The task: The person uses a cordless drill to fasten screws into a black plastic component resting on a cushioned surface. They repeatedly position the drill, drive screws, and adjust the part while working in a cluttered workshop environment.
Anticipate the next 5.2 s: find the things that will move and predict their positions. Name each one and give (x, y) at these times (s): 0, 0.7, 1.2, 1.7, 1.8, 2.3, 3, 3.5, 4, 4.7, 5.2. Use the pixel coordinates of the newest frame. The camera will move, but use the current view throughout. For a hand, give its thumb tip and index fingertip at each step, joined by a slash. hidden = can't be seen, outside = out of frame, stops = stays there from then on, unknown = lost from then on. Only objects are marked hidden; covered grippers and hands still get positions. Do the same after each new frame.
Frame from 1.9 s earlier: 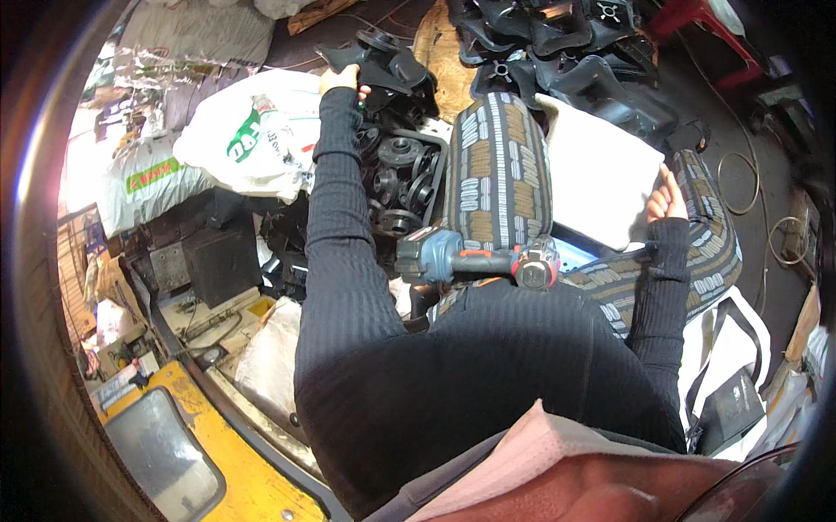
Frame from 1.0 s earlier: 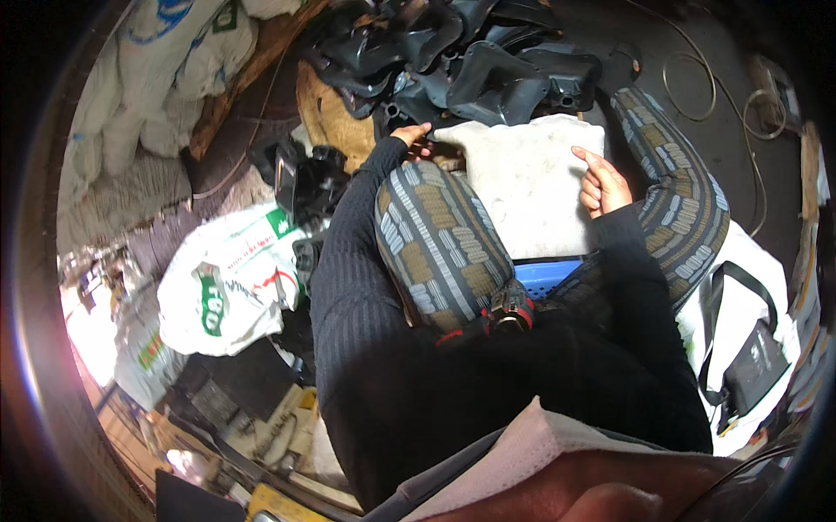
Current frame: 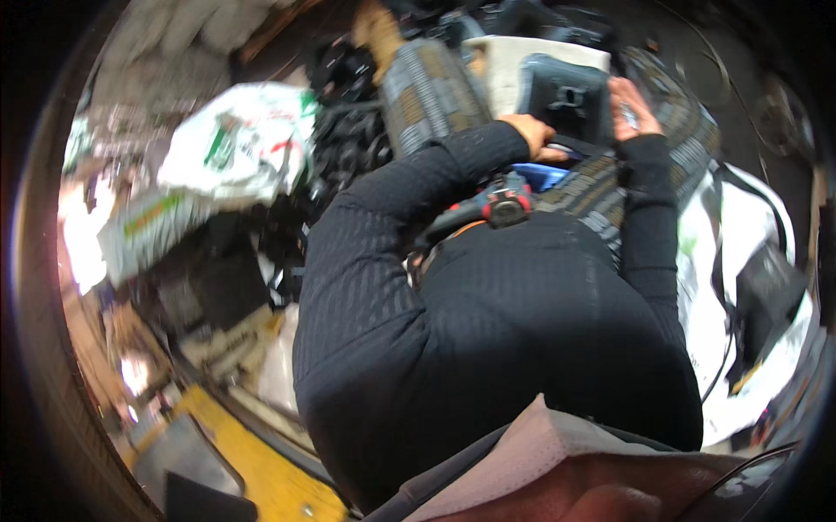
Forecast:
round black flange with holes: hidden (359, 137) (367, 85) (551, 100) (551, 101) (547, 95) (552, 90) (552, 90) (538, 101) (537, 91) (537, 92)
blue and red cordless drill: (486, 209) (486, 209) (486, 209) (486, 209) (486, 209) (483, 188) (501, 113) (492, 129) (473, 76) (480, 46) (480, 45)
handful of silver screws: (630, 117) (607, 110) (606, 126) (600, 123) (597, 121) (595, 124) (579, 124) (570, 127) hidden hidden hidden
left hand: (561, 160)/(542, 148) (359, 141)/(352, 119) (390, 111)/(371, 82) (542, 127)/(552, 93) (538, 128)/(553, 98) (445, 209)/(461, 168) (501, 154)/(504, 123) (479, 153)/(493, 104) (461, 113)/(468, 78) (479, 83)/(481, 49) (483, 81)/(484, 52)
right hand: (626, 94)/(621, 78) (602, 93)/(594, 79) (606, 112)/(602, 98) (600, 109)/(598, 94) (599, 108)/(598, 94) (599, 102)/(591, 94) (580, 96)/(571, 89) (575, 98)/(559, 94) (553, 90)/(555, 103) (555, 80)/(554, 93) (553, 81)/(552, 97)

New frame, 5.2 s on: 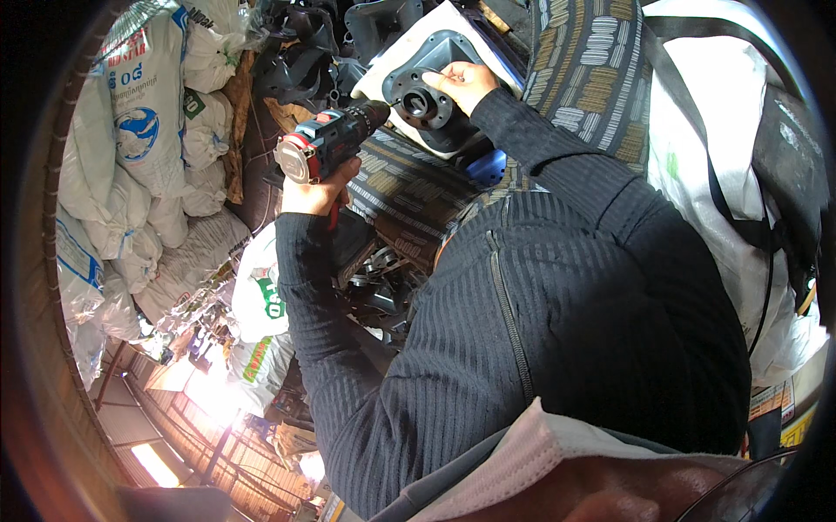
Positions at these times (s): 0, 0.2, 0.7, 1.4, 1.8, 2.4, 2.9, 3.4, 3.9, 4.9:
round black flange with holes: (421, 100) (423, 98) (432, 98) (431, 92) (431, 90) (435, 86) (435, 91) (421, 98) stops
blue and red cordless drill: (327, 142) (326, 143) (358, 143) (347, 157) (433, 220) (443, 220) (443, 220) (445, 214) (357, 205) (364, 196)
handful of silver screws: hidden hidden hidden hidden hidden hidden hidden (492, 91) (490, 126) hidden
left hand: (358, 164)/(340, 136) (355, 163)/(338, 131) (368, 164)/(351, 137) (375, 181)/(352, 153) (431, 247)/(409, 202) (465, 107)/(410, 60) (462, 115)/(407, 59) (433, 239)/(420, 200) (387, 227)/(377, 215) (385, 219)/(363, 194)
right hand: (422, 79)/(439, 88) (426, 79)/(441, 86) (439, 83)/(458, 85) (471, 53)/(463, 52) (438, 62)/(445, 68) (455, 63)/(460, 61) (456, 62)/(463, 60) (483, 74)/(460, 63) (456, 103)/(448, 107) (461, 76)/(460, 79)

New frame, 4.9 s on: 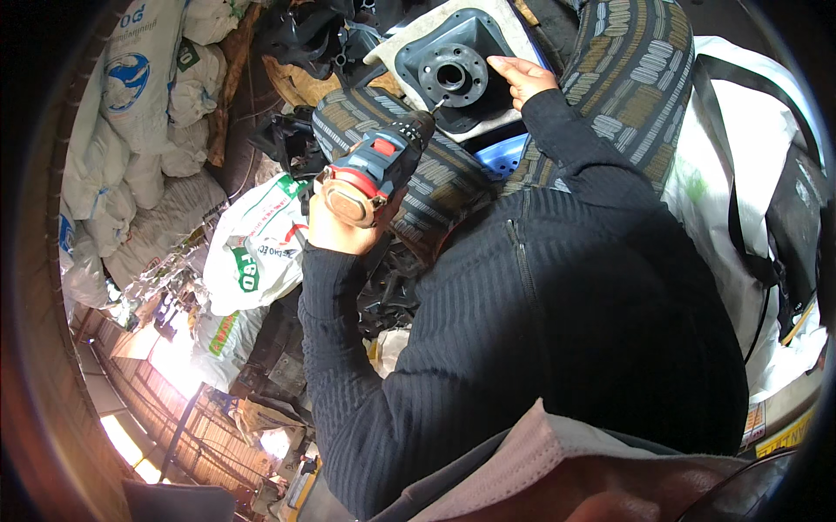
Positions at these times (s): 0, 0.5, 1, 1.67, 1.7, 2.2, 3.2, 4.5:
blue and red cordless drill: (374, 170) (398, 129) (412, 144) (356, 144) (352, 141) (343, 131) (365, 153) (384, 159)
left hand: (396, 198)/(374, 167) (390, 155)/(388, 117) (408, 176)/(397, 117) (383, 174)/(373, 152) (380, 174)/(366, 151) (373, 160)/(359, 140) (393, 179)/(378, 149) (381, 182)/(372, 167)
right hand: (492, 62)/(487, 64) (472, 68)/(476, 72) (468, 74)/(471, 80) (466, 76)/(471, 77) (466, 76)/(471, 77) (467, 76)/(474, 77) (457, 94)/(458, 82) (441, 110)/(446, 105)

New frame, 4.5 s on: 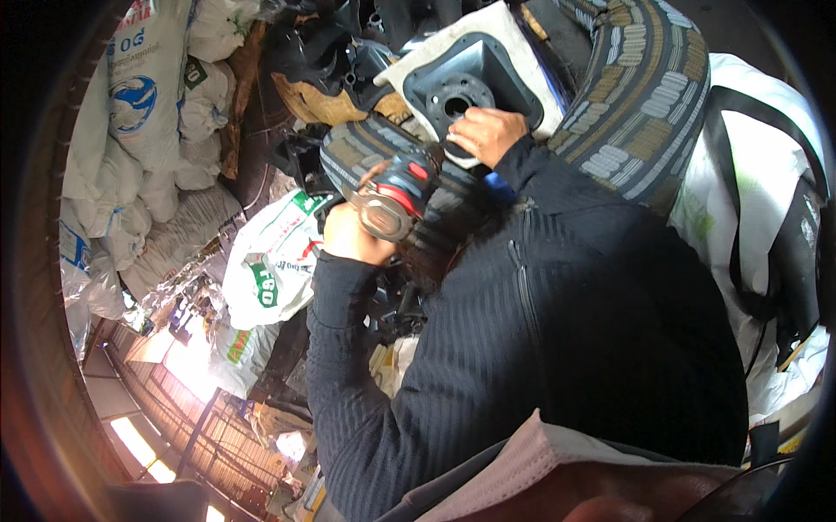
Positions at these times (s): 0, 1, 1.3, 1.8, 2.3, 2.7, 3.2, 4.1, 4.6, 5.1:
blue and red cordless drill: (397, 191) (403, 191) (378, 185) (379, 185) (392, 182) (393, 168) (385, 124) (409, 179) (399, 194) (403, 201)
handful of silver screws: hidden hidden hidden hidden (523, 100) (514, 92) hidden hidden (516, 105) (512, 127)
left hand: (395, 216)/(386, 200) (407, 217)/(393, 195) (406, 215)/(388, 184) (407, 211)/(391, 182) (408, 207)/(393, 189) (406, 196)/(393, 177) (393, 166)/(392, 129) (417, 209)/(409, 165) (431, 217)/(414, 185) (429, 226)/(407, 191)
right hand: (452, 137)/(457, 133) (453, 136)/(455, 130) (458, 135)/(461, 131) (459, 131)/(465, 129) (484, 91)/(486, 84) (471, 84)/(480, 90) (474, 79)/(479, 87) (474, 83)/(476, 92) (517, 63)/(473, 72) (491, 99)/(461, 103)

